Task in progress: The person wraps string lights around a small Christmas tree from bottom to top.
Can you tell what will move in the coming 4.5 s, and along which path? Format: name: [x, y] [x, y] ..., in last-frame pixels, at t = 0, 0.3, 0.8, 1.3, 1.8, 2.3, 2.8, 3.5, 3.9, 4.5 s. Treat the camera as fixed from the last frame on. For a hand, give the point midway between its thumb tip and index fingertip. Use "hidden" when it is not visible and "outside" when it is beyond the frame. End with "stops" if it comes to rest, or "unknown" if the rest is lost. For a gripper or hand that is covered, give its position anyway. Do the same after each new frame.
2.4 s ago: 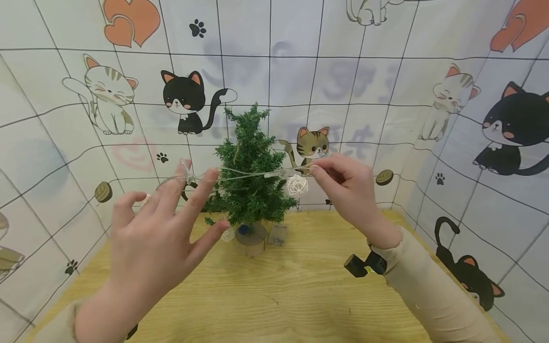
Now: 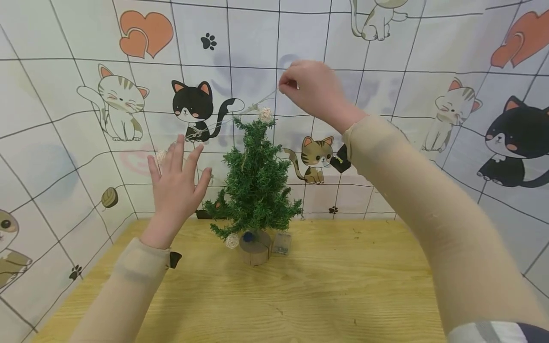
string lights with white rattan balls: [255, 110] [261, 95] [261, 96] [263, 105] [275, 119] [288, 144] [298, 164] [298, 190] [293, 195] [279, 201]
left hand: [208, 156] [214, 154] [221, 154] [224, 160] [225, 163] [229, 165] [226, 166] [221, 183] [244, 200] [294, 233]
right hand: [284, 87] [293, 73] [291, 75] [286, 90] [300, 111] [315, 131] [333, 156] [322, 193] [312, 203] [290, 210]

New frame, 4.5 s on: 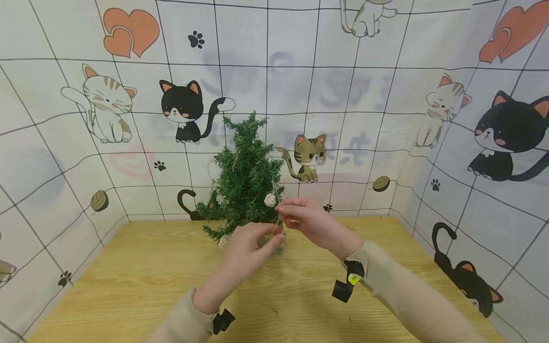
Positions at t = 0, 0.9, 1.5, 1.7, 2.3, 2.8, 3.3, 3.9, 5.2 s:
string lights with white rattan balls: [271, 201] [260, 187] [251, 170] [245, 163] [236, 141] [230, 138] [232, 143] [234, 139] [231, 144]
left hand: [286, 234] [271, 202] [238, 159] [231, 139] [222, 94] [205, 96] [188, 117] [203, 151] [229, 113]
right hand: [282, 211] [268, 178] [258, 160] [255, 155] [257, 141] [253, 149] [253, 149] [257, 150] [245, 113]

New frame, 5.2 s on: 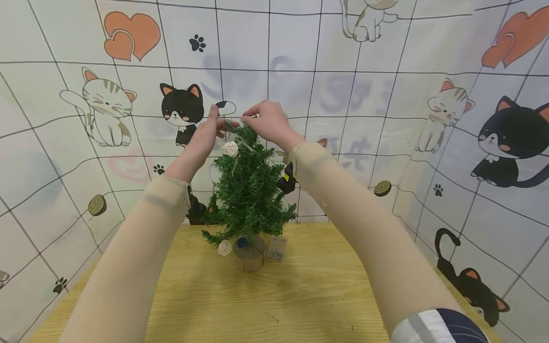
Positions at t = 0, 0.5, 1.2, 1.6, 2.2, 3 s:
string lights with white rattan balls: [232, 148] [231, 147] [234, 149] [234, 148] [235, 146] [240, 141]
left hand: [229, 116] [231, 110] [227, 107] [194, 143] [169, 207] [173, 223]
right hand: [245, 116] [239, 114] [253, 114] [265, 129] [269, 153] [268, 159]

